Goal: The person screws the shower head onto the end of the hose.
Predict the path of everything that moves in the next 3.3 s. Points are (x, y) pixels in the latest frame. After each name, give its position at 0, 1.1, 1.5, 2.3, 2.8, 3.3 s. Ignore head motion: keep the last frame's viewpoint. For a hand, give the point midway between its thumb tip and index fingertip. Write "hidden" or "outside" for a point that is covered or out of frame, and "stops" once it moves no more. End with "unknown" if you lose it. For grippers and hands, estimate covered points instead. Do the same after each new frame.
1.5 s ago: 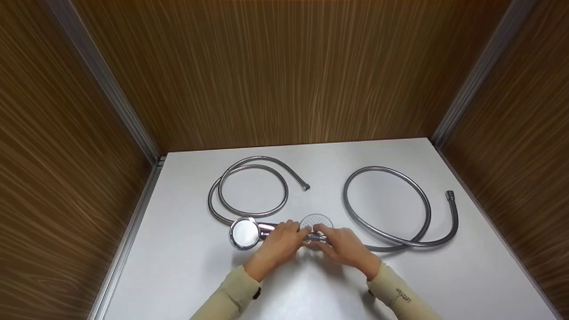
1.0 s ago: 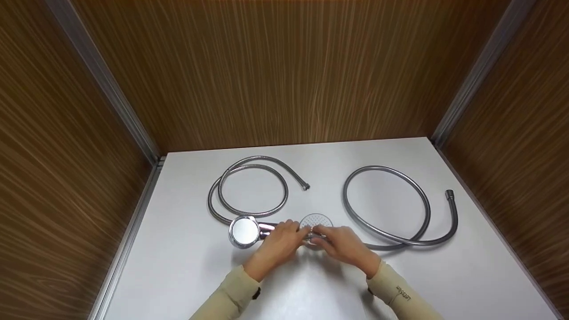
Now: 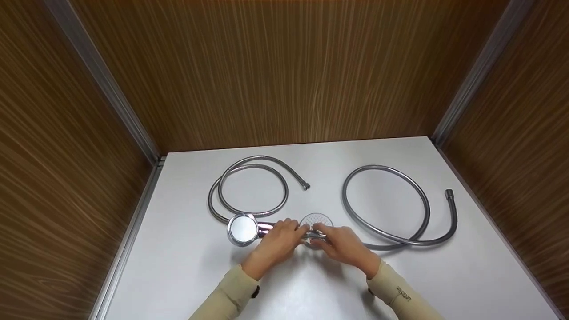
round chrome shower head: (252, 230) (253, 228) (254, 228) (254, 228) (253, 239) (253, 259)
left hand: (311, 233) (310, 232) (311, 232) (310, 232) (311, 239) (307, 255)
right hand: (317, 234) (318, 236) (318, 236) (318, 238) (318, 242) (317, 257)

